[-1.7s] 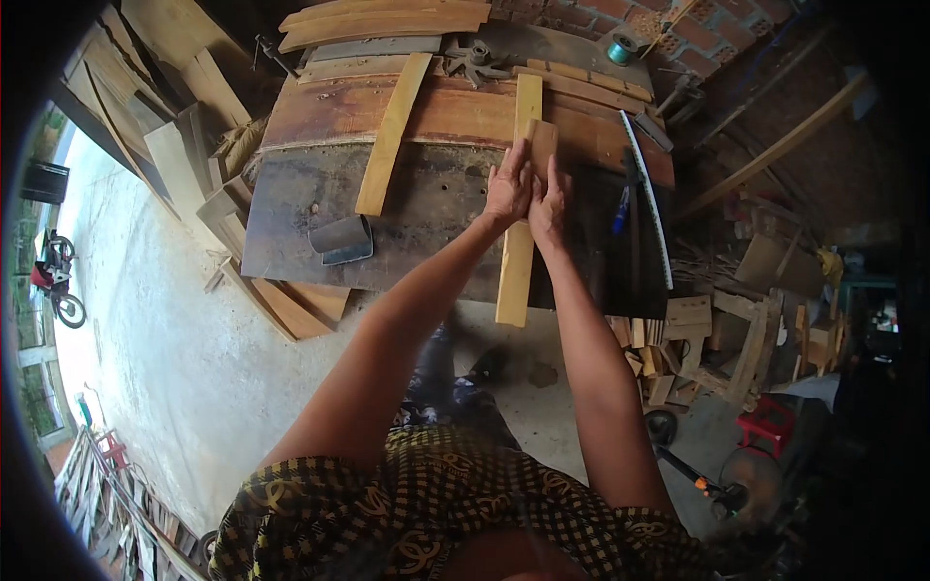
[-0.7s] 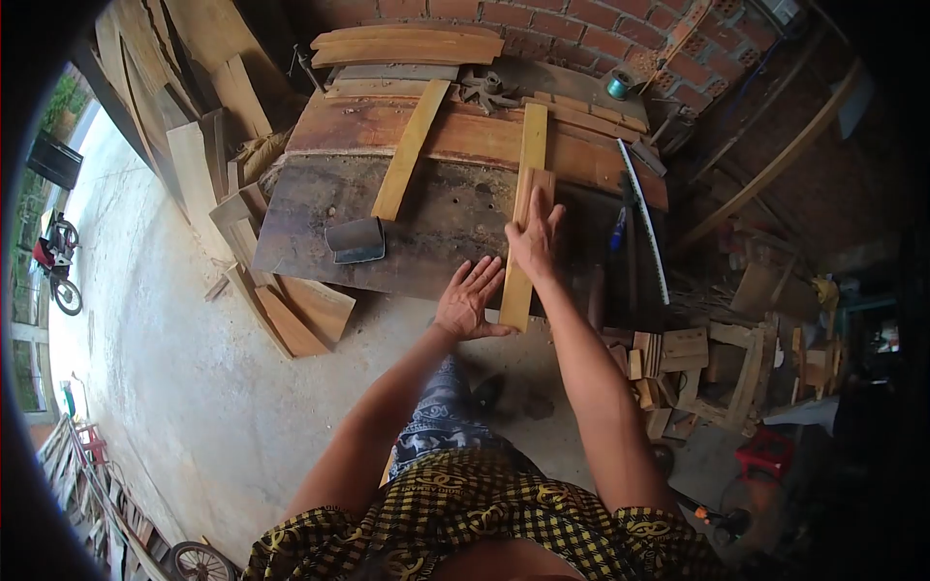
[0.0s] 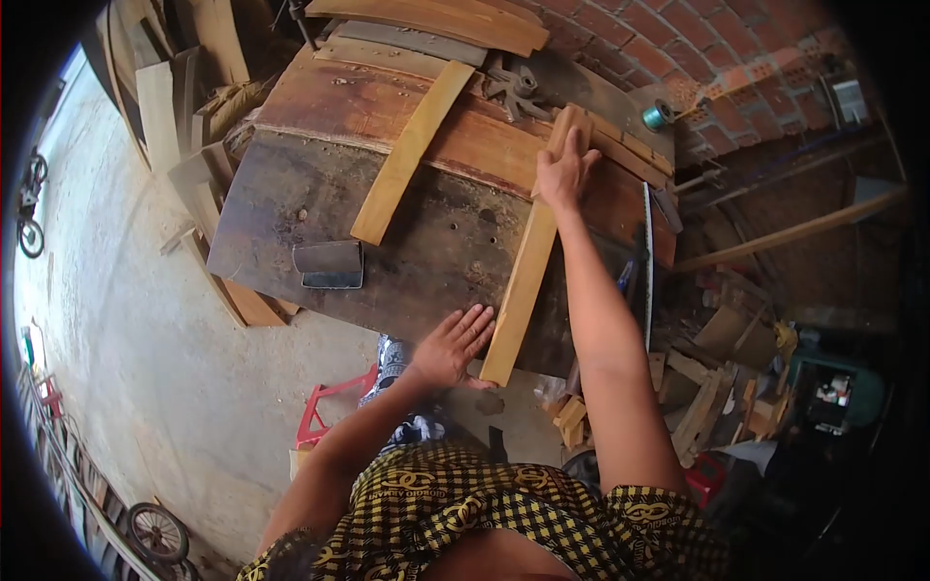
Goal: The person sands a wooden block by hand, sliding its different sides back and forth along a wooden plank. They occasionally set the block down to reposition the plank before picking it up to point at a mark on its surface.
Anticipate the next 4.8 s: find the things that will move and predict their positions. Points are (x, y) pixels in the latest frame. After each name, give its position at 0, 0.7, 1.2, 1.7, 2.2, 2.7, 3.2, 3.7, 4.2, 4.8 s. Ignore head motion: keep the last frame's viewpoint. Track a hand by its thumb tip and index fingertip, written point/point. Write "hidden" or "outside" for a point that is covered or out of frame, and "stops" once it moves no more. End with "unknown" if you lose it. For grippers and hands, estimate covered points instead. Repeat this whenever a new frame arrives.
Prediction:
reddish-brown wooden block: (564, 145) (534, 320) (567, 143) (524, 335) (560, 194) (549, 231) (541, 272) (578, 142) (523, 343) (573, 142)
right hand: (546, 154)/(577, 126) (508, 340)/(543, 307) (547, 147)/(581, 125) (496, 358)/(531, 325) (536, 205)/(573, 175) (523, 252)/(559, 219) (513, 288)/(553, 256) (548, 158)/(584, 132) (496, 368)/(527, 333) (545, 151)/(577, 127)

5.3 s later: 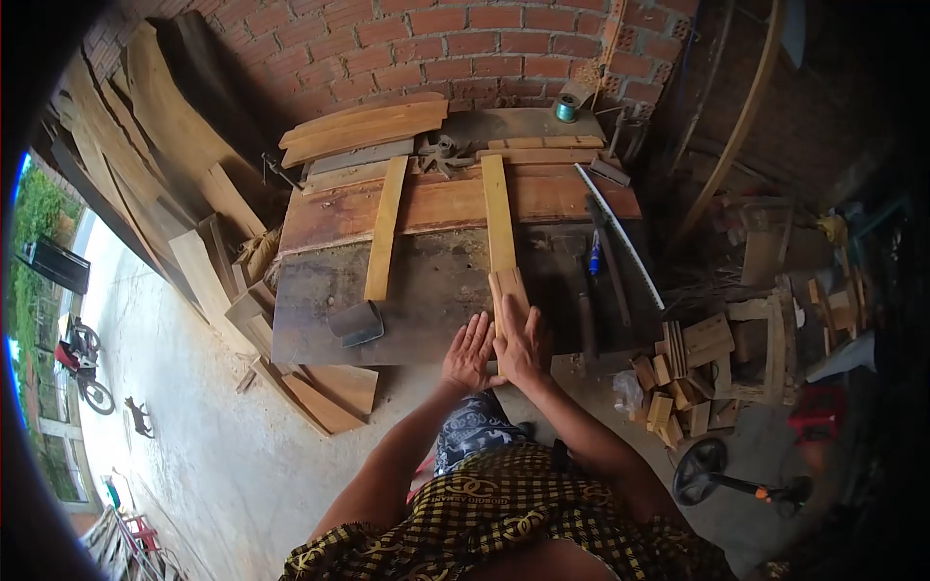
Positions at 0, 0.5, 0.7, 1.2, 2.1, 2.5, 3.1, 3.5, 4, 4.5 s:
reddish-brown wooden block: (511, 309) (496, 183) (492, 166) (508, 291) (490, 167) (510, 313) (491, 173) (495, 248) (507, 258) (493, 175)
right hand: (498, 334)/(510, 296) (483, 198)/(498, 166) (478, 183)/(494, 153) (495, 314)/(506, 278) (478, 184)/(490, 154) (498, 339)/(505, 299) (478, 189)/(488, 158) (486, 271)/(492, 232) (495, 279)/(505, 241) (478, 190)/(489, 160)

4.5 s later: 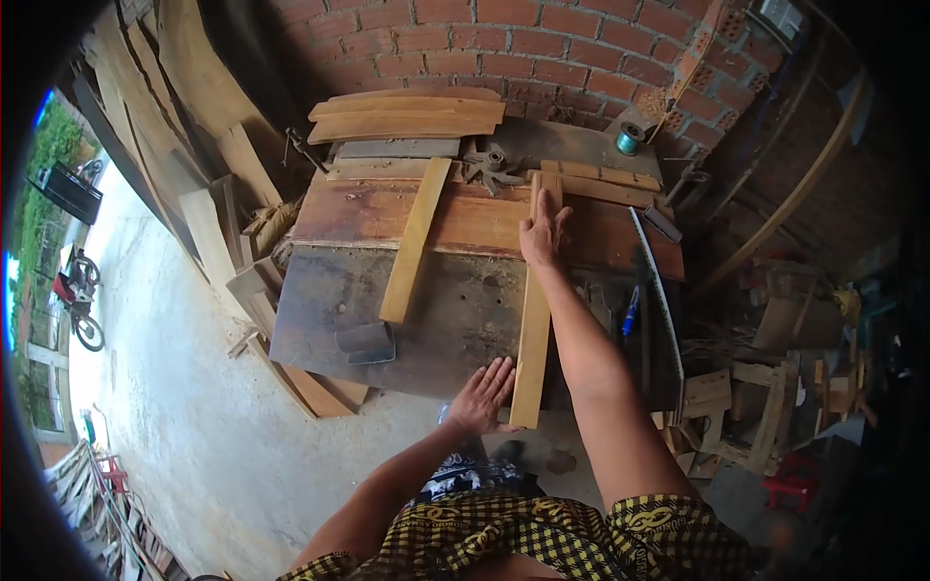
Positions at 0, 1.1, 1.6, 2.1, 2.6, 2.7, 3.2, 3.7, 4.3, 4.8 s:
reddish-brown wooden block: (545, 206) (545, 206) (537, 371) (546, 205) (535, 385) (535, 376) (546, 196) (535, 386) (544, 221) (536, 315)
right hand: (525, 220)/(545, 188) (527, 217)/(548, 187) (519, 389)/(537, 356) (529, 214)/(548, 182) (517, 405)/(531, 372) (518, 391)/(532, 358) (529, 210)/(546, 180) (520, 408)/(532, 372) (530, 235)/(544, 202) (521, 337)/(535, 300)

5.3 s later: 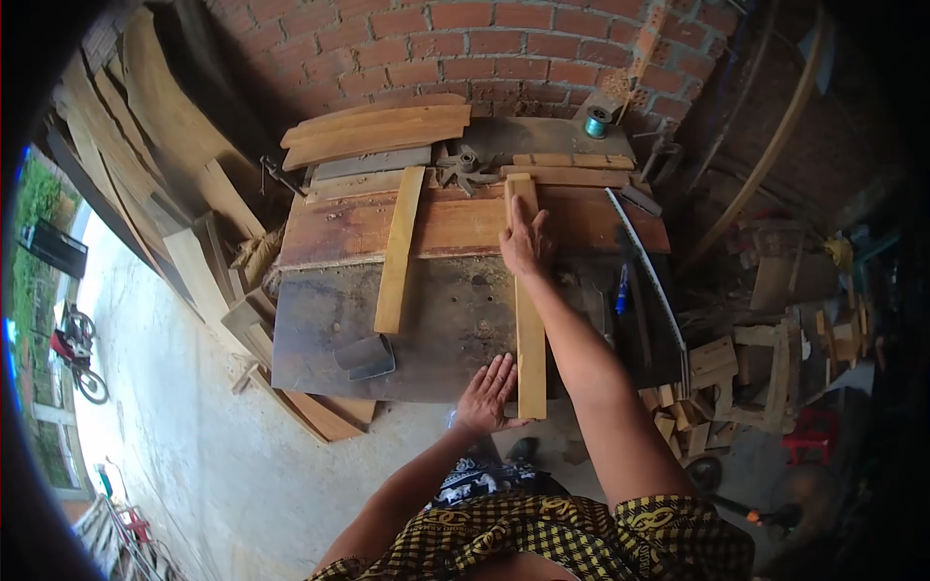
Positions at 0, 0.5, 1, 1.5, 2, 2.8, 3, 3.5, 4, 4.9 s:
reddish-brown wooden block: (522, 215) (535, 324) (527, 195) (537, 386) (522, 209) (523, 353) (525, 242) (526, 279) (529, 297) (537, 276)
right hand: (507, 227)/(518, 193) (517, 339)/(529, 301) (513, 208)/(527, 177) (527, 412)/(535, 374) (508, 224)/(518, 189) (514, 378)/(518, 339) (513, 254)/(522, 219) (517, 300)/(522, 260) (521, 320)/(524, 279) (531, 297)/(527, 257)

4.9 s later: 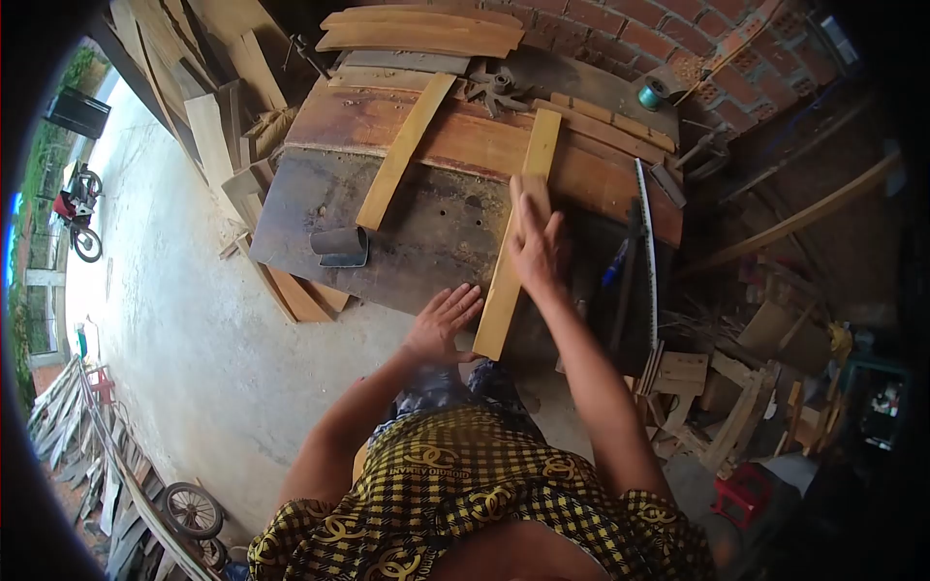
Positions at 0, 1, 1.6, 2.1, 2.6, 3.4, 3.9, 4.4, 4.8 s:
reddish-brown wooden block: (532, 216) (550, 125) (505, 293) (550, 131) (495, 297) (502, 276) (547, 135) (493, 301) (534, 166)
right hand: (518, 235)/(527, 194) (530, 135)/(551, 104) (493, 316)/(494, 275) (534, 137)/(549, 106) (486, 315)/(482, 278) (487, 296)/(493, 247) (526, 139)/(544, 106) (481, 322)/(477, 282) (520, 165)/(533, 131)

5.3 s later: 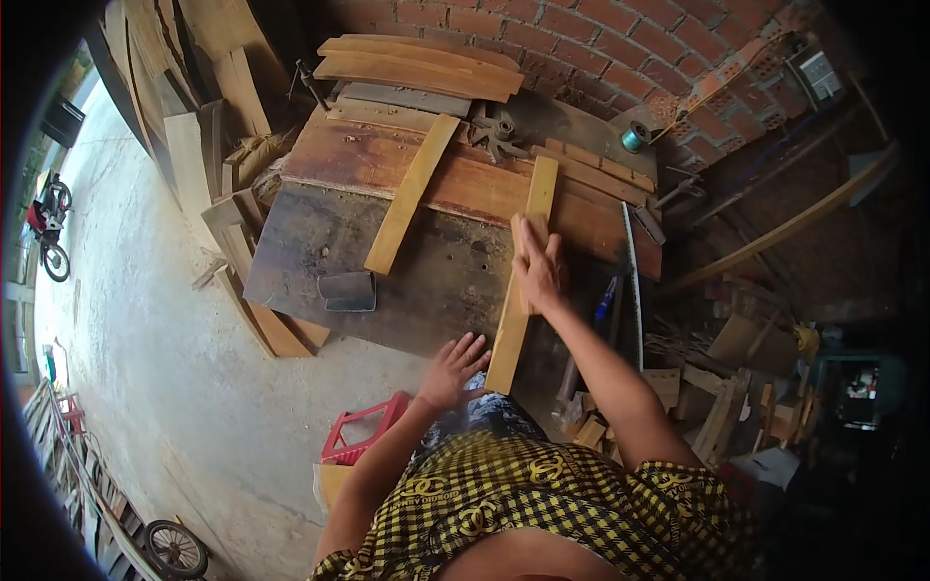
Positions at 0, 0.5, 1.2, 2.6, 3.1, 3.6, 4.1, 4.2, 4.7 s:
reddish-brown wooden block: (533, 254) (534, 238) (504, 342) (541, 184) (525, 249) (527, 315) (529, 281) (527, 287) (566, 331)
left hand: (487, 391)/(491, 351) (485, 389)/(489, 352) (483, 392)/(487, 355) (486, 387)/(489, 353) (487, 391)/(490, 353) (486, 391)/(490, 352) (486, 391)/(490, 352) (486, 392)/(490, 352) (522, 350)/(515, 296)
right hand: (519, 260)/(526, 221) (518, 238)/(530, 201) (489, 355)/(485, 323) (527, 176)/(541, 147) (519, 266)/(543, 210) (512, 338)/(546, 285) (516, 299)/(540, 259) (519, 315)/(540, 275) (617, 332)/(540, 322)

